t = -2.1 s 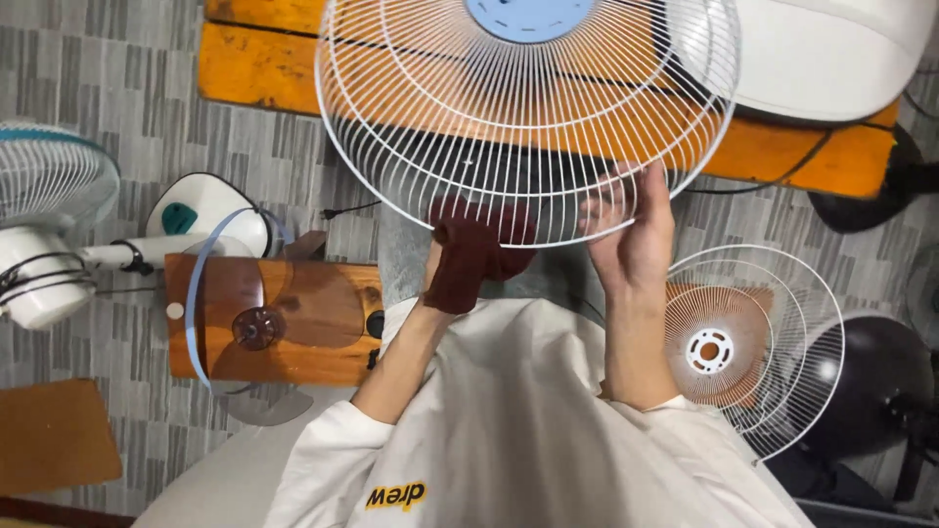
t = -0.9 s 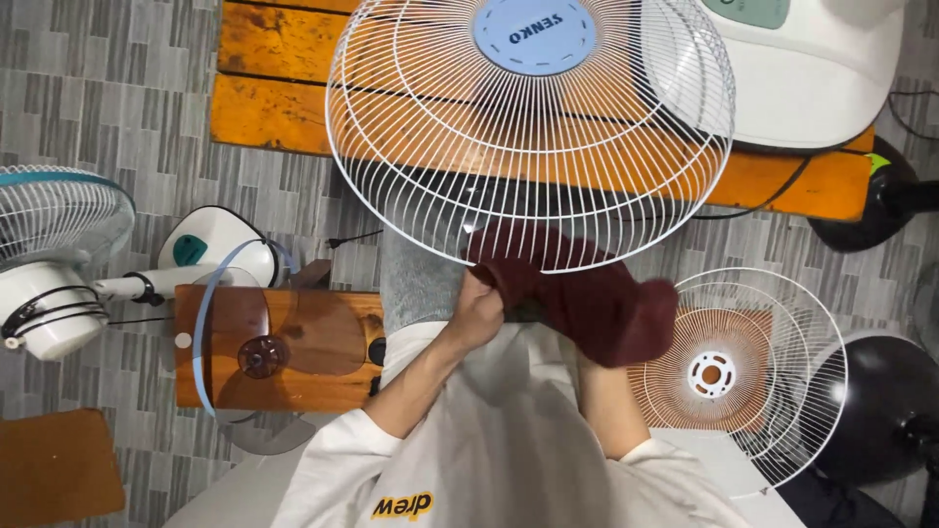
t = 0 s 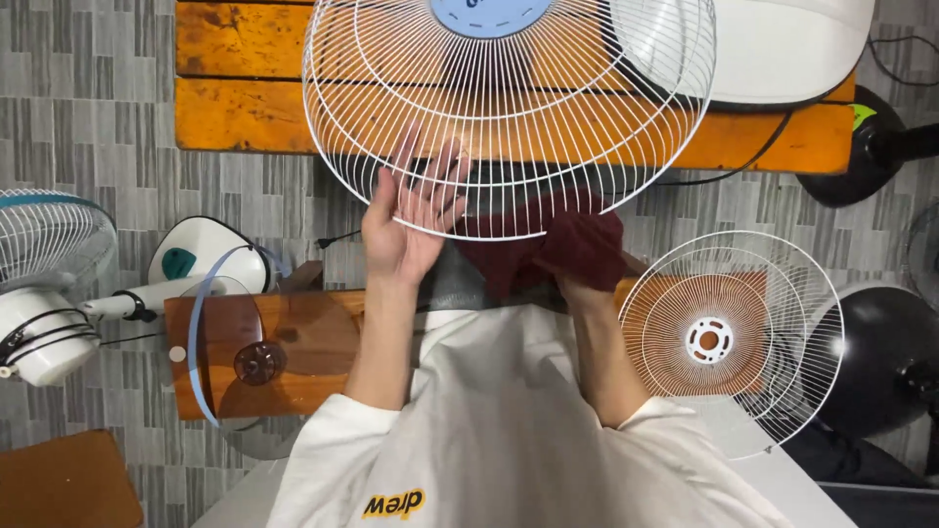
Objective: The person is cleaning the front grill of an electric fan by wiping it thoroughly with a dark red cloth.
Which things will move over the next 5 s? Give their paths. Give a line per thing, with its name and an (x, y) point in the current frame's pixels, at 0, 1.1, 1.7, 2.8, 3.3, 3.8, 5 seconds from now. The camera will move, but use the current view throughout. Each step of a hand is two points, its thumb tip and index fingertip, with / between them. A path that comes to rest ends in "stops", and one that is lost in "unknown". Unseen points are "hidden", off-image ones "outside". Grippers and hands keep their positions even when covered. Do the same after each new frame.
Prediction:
white fan grill with blue SENKO hub: (509, 62) (478, 78) (472, 80) (471, 80) (469, 88) (468, 87) (447, 82)
dark red cloth: (550, 246) (548, 259) (547, 257) (550, 252) (557, 259) (560, 259) (540, 263)
left hand: (380, 171)/(408, 142) (373, 198)/(381, 160) (384, 199)/(391, 161) (410, 202)/(415, 161) (416, 209)/(419, 170) (422, 212)/(423, 173) (409, 209)/(406, 170)
right hand: (559, 225)/(573, 201) (555, 230)/(568, 206) (549, 238)/(562, 214) (549, 231)/(563, 209) (561, 232)/(575, 210) (557, 230)/(571, 208) (538, 248)/(553, 228)

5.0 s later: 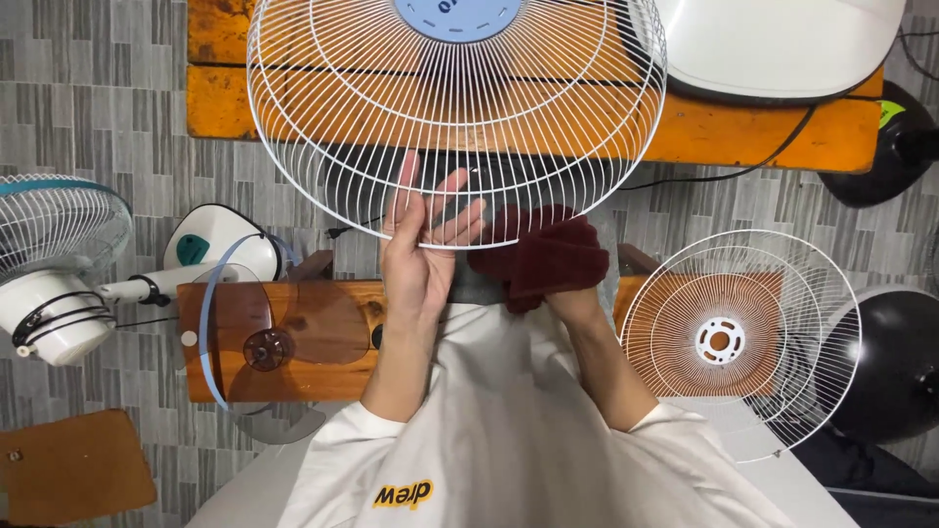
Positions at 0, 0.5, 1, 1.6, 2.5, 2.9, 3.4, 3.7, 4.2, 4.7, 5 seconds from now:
white fan grill with blue SENKO hub: (456, 70) (459, 76) (459, 79) (465, 84) (463, 87) (462, 83) (473, 79) stops
left hand: (414, 199)/(412, 159) (408, 201)/(406, 163) (418, 207)/(418, 165) (441, 210)/(438, 169) (438, 210)/(433, 170) (439, 211)/(435, 171) (432, 205)/(421, 167) (439, 207)/(428, 168) (416, 215)/(429, 228) (428, 217)/(434, 237) (436, 218)/(441, 240)
right hand: (546, 242)/(563, 222) (546, 237)/(562, 217) (527, 246)/(543, 227) (536, 248)/(552, 230) (541, 246)/(558, 228) (535, 240)/(551, 222) (536, 240)/(552, 224) (527, 245)/(543, 229) (555, 239)/(573, 223) (547, 238)/(565, 223) (531, 238)/(548, 223)

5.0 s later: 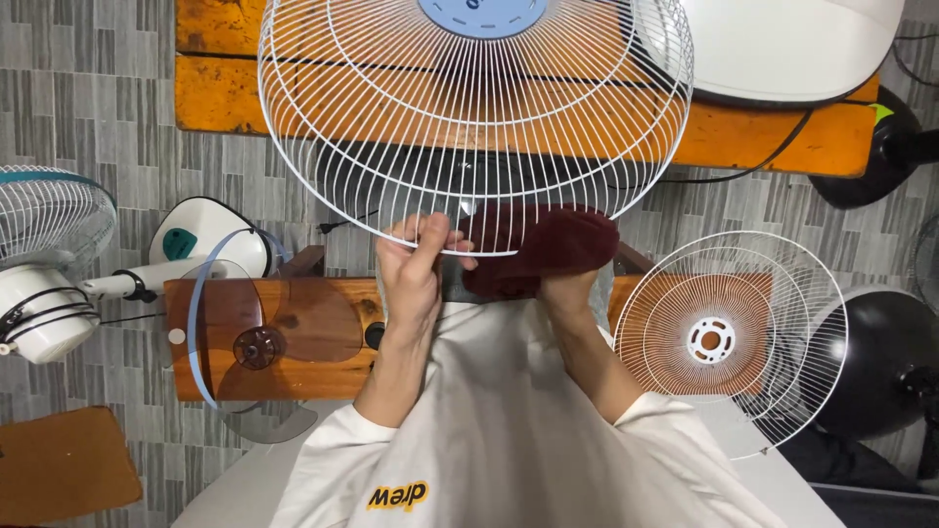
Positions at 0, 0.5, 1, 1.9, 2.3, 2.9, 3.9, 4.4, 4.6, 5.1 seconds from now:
white fan grill with blue SENKO hub: (475, 73) (473, 74) (468, 72) (470, 75) (469, 74) (470, 79) (449, 73) (454, 71) (457, 58) (462, 50)
dark red cloth: (546, 249) (542, 252) (545, 250) (546, 252) (526, 251) (530, 258) (532, 244) (542, 241) (554, 245) (525, 257)
left hand: (436, 218)/(441, 240) (436, 219)/(436, 243) (436, 217)/(438, 240) (436, 218)/(440, 242) (436, 217)/(439, 242) (440, 221)/(447, 245) (433, 223)/(440, 246) (433, 218)/(440, 240) (409, 204)/(420, 228) (397, 197)/(416, 219)
right hand: (528, 237)/(546, 222) (521, 242)/(539, 229) (531, 242)/(549, 229) (533, 238)/(553, 225) (516, 243)/(536, 232) (513, 256)/(532, 244) (522, 241)/(541, 231) (522, 230)/(541, 220) (543, 234)/(562, 224) (514, 235)/(533, 226)

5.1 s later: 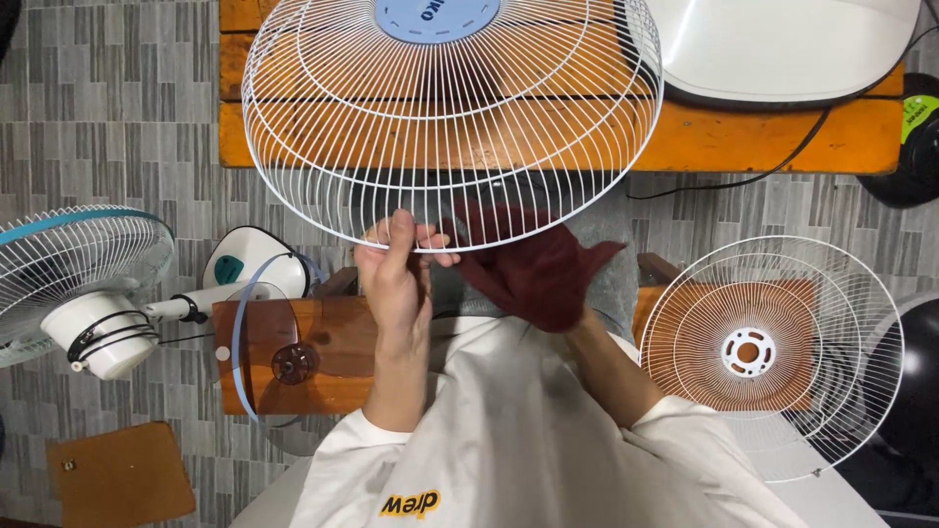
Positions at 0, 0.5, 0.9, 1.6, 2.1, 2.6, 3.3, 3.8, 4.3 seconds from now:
white fan grill with blue SENKO hub: (452, 78) (450, 93) (443, 98) (470, 95) (458, 100) (462, 100) (471, 112) (465, 107) (460, 102)
dark red cloth: (538, 268) (536, 263) (567, 258) (583, 250) (576, 252) (578, 249) (575, 255) stops
left hand: (399, 214)/(418, 234) (433, 233)/(443, 245) (460, 233)/(476, 245) (457, 244)/(481, 263) (473, 245)/(491, 266) (480, 245)/(493, 271) (484, 256)/(500, 283) (478, 254)/(495, 284) (471, 248)/(489, 265)
right hand: (527, 247)/(545, 238) (516, 254)/(534, 245) (545, 248)/(564, 239) (564, 228)/(583, 220) (556, 234)/(575, 226) (544, 234)/(564, 227) (544, 243)/(564, 236) (553, 240)/(573, 234) (561, 245)/(581, 239)

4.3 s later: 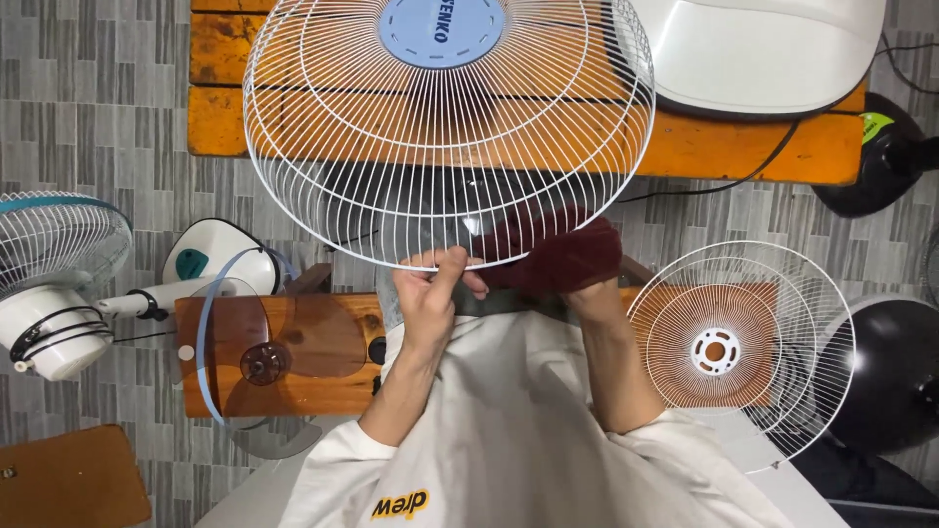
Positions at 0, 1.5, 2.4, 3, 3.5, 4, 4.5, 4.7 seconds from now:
dark red cloth: (553, 257) (556, 254) (546, 254) (556, 270) (555, 259) (542, 265) (537, 267) (530, 256)
left hand: (460, 246)/(477, 263) (482, 251)/(497, 275) (467, 242)/(485, 263) (498, 245)/(509, 274) (495, 244)/(508, 268) (477, 244)/(490, 262) (461, 235)/(482, 255) (469, 236)/(485, 257)
right hand: (544, 245)/(564, 240) (553, 228)/(558, 235) (543, 232)/(546, 240) (539, 255)/(542, 263) (530, 244)/(541, 247) (513, 253)/(529, 248) (490, 270)/(510, 255) (506, 257)/(519, 254)

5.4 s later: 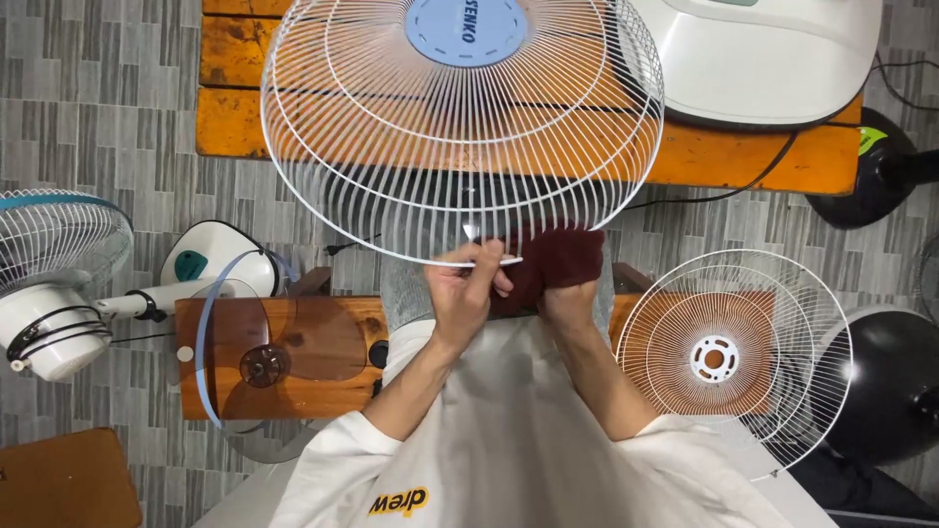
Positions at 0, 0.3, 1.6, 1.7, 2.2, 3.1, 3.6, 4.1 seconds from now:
white fan grill with blue SENKO hub: (462, 95) (489, 101) (457, 119) (448, 113) (450, 116) (452, 120) (455, 116) (461, 119)
dark red cloth: (550, 264) (572, 252) (543, 268) (538, 271) (540, 270) (547, 278) (555, 270) (555, 272)
left hand: (500, 241)/(508, 270) (494, 241)/(502, 243) (420, 252)/(447, 229) (408, 247)/(435, 225) (411, 246)/(439, 223) (429, 253)/(455, 228) (444, 252)/(470, 224) (456, 251)/(482, 224)
right hand: (549, 239)/(550, 243) (578, 233)/(573, 240) (568, 246)/(560, 247) (573, 251)/(564, 252) (566, 249)/(557, 252) (562, 251)/(553, 254) stops

